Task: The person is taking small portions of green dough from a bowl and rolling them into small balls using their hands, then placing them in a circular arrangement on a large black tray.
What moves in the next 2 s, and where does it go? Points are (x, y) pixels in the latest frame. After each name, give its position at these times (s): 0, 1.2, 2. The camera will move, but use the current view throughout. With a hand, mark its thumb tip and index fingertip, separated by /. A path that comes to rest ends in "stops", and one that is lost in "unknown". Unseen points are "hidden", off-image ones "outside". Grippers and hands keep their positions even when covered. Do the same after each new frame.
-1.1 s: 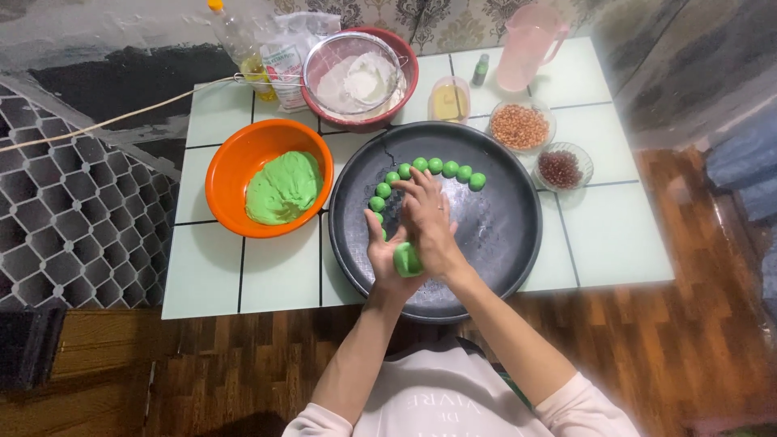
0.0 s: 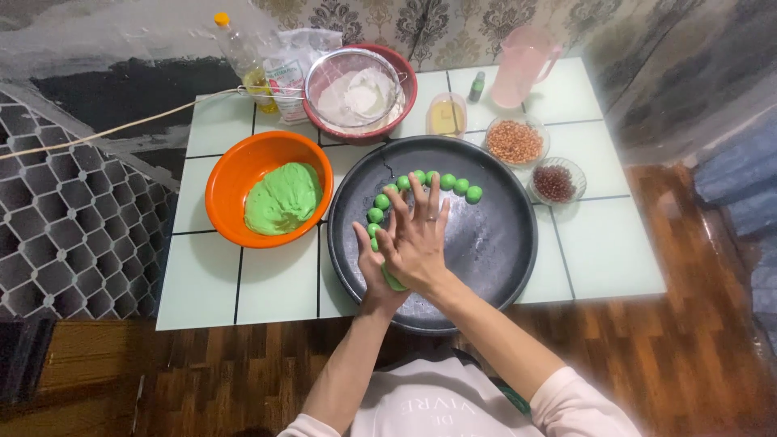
flattened piece of green dough: (393, 278) hidden (391, 252)
right hand: (375, 225)/(386, 182) (373, 224)/(377, 219) (475, 201)/(477, 192)

